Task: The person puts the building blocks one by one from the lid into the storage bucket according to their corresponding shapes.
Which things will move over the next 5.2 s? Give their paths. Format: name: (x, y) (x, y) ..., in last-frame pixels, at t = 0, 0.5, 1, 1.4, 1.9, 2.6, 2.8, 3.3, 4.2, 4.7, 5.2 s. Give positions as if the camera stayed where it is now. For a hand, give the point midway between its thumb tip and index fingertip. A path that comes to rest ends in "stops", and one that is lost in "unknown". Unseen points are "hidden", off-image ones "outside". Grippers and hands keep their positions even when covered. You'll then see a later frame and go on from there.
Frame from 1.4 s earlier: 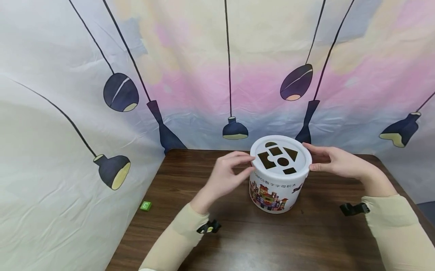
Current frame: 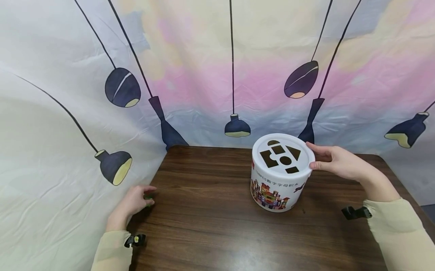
green square block: (150, 202) (151, 201) (154, 198) (168, 191) (195, 179) (235, 163) (241, 158) (263, 155) (290, 161) (295, 165) (296, 166)
left hand: (149, 197) (149, 202) (150, 199) (164, 192) (190, 182) (228, 166) (235, 160) (256, 156) (285, 162) (289, 164) (290, 166)

